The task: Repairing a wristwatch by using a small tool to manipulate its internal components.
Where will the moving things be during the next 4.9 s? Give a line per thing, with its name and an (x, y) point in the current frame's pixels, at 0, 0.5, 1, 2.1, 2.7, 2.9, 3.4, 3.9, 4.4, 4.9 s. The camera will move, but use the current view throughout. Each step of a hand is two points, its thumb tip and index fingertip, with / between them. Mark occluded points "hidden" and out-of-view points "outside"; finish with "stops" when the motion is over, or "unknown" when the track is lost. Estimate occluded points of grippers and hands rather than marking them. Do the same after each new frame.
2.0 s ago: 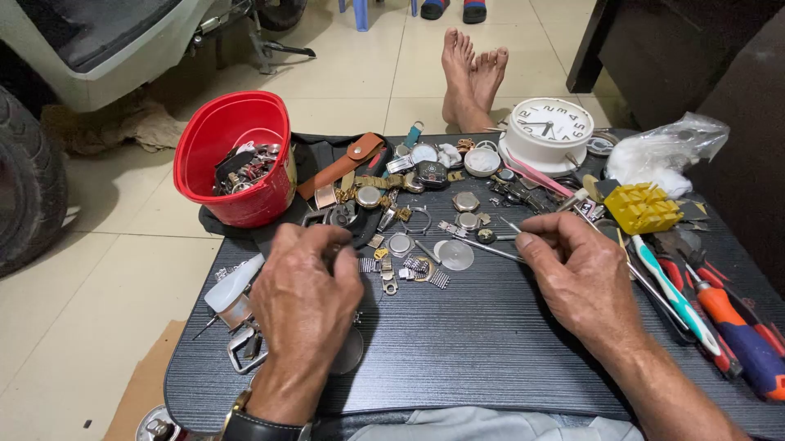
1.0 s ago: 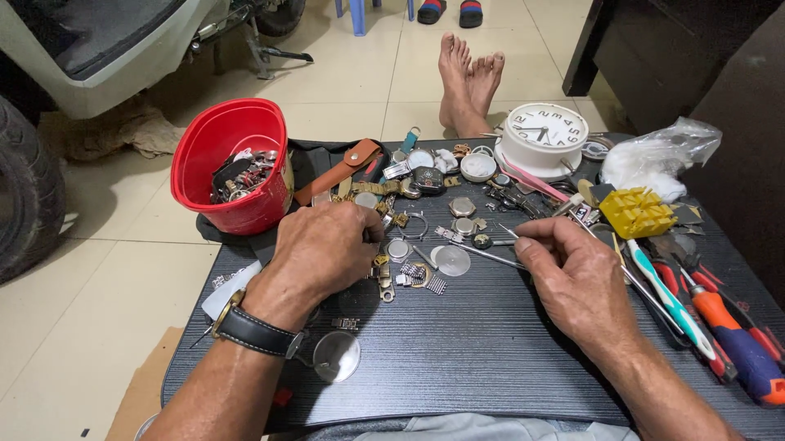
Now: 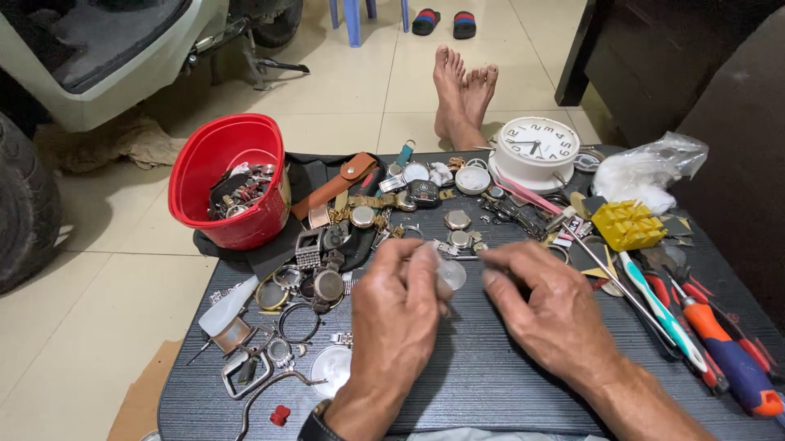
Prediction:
small square cream watch dial with movement: hidden hidden (389, 280) (374, 268) (392, 267) (400, 268) (435, 266) (471, 255) (477, 260) (478, 261)
round silver case back: (451, 274) (435, 285) (393, 267) (386, 257) stops
slim steel screwdriver: (466, 257) (502, 259) (502, 259) (502, 259) (502, 259) (491, 255) (466, 244) (483, 248) stops
small silver wristwatch: (459, 239) (459, 239) (459, 239) (459, 239) (459, 239) (471, 233) (478, 224) stops
small round dark watch movement: (475, 256) (475, 256) (475, 256) (475, 256) (475, 256) (487, 236) (490, 238) (493, 226) stops
left hand: (432, 256)/(438, 251) (418, 296)/(423, 284) (367, 282)/(374, 272) (382, 282)/(359, 257) (397, 283)/(389, 262) (403, 283)/(396, 263) (442, 282)/(433, 258) (467, 267)/(469, 248) (476, 271)/(475, 254) (471, 272)/(477, 253)
right hand: (491, 280)/(482, 263) (460, 301)/(448, 283) (446, 301)/(411, 264) (423, 312)/(391, 291) (431, 300)/(416, 269) (436, 282)/(425, 253) (467, 303)/(456, 266) (497, 289)/(490, 273) (503, 282)/(499, 283) (504, 280)/(501, 283)

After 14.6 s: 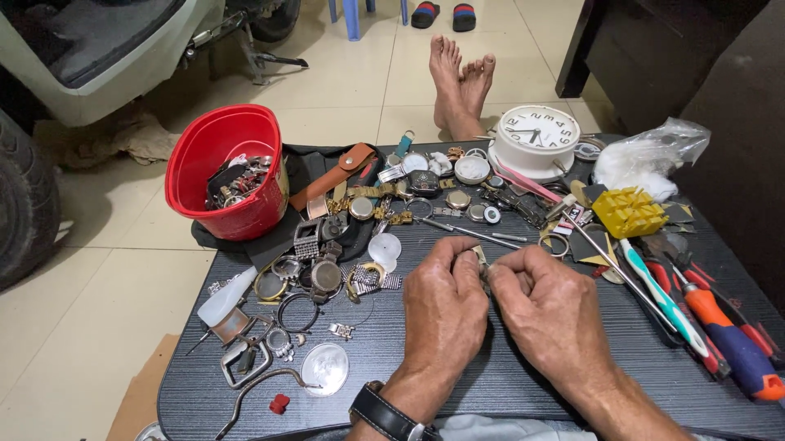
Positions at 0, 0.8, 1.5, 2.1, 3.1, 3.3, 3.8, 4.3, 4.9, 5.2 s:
right hand: (497, 277)/(496, 285) (499, 275)/(498, 283) (514, 273)/(509, 281) (500, 276)/(499, 283) (498, 280)/(497, 291) (499, 278)/(497, 289) (501, 278)/(499, 288) (500, 280)/(498, 292) (503, 274)/(500, 284) (503, 272)/(499, 282)

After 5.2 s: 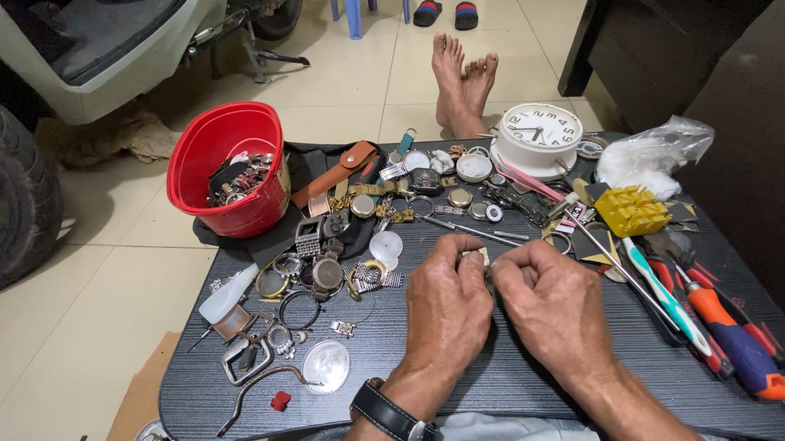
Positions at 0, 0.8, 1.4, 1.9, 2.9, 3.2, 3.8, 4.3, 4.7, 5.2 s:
left hand: (473, 262)/(479, 251) (473, 258)/(479, 249) (474, 259)/(479, 249) (479, 257)/(469, 233) (474, 257)/(480, 248) (475, 256)/(478, 248) (475, 254)/(479, 250) (476, 258)/(480, 249) (482, 257)/(480, 249) (481, 257)/(482, 257)

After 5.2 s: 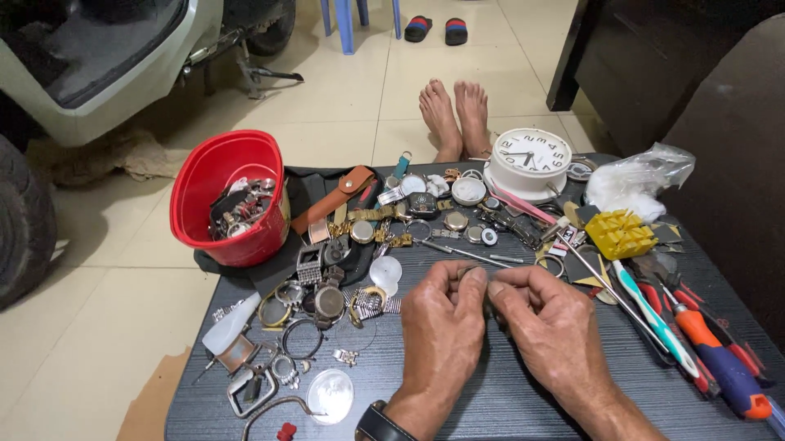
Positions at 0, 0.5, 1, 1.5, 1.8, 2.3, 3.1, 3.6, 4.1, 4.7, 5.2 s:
left hand: (479, 279)/(481, 278) (472, 272)/(476, 272) (471, 275)/(473, 275) (471, 276)/(474, 274) (472, 276)/(476, 278) (473, 277)/(477, 276) (470, 274)/(473, 276) (469, 277)/(465, 259) (466, 277)/(465, 264) stops
right hand: (497, 294)/(491, 291) (501, 287)/(498, 288) (493, 292)/(494, 303) (496, 290)/(493, 298) (499, 288)/(494, 297) (497, 288)/(494, 298) (493, 291)/(494, 301) (495, 292)/(494, 303) (494, 295)/(493, 307) stops

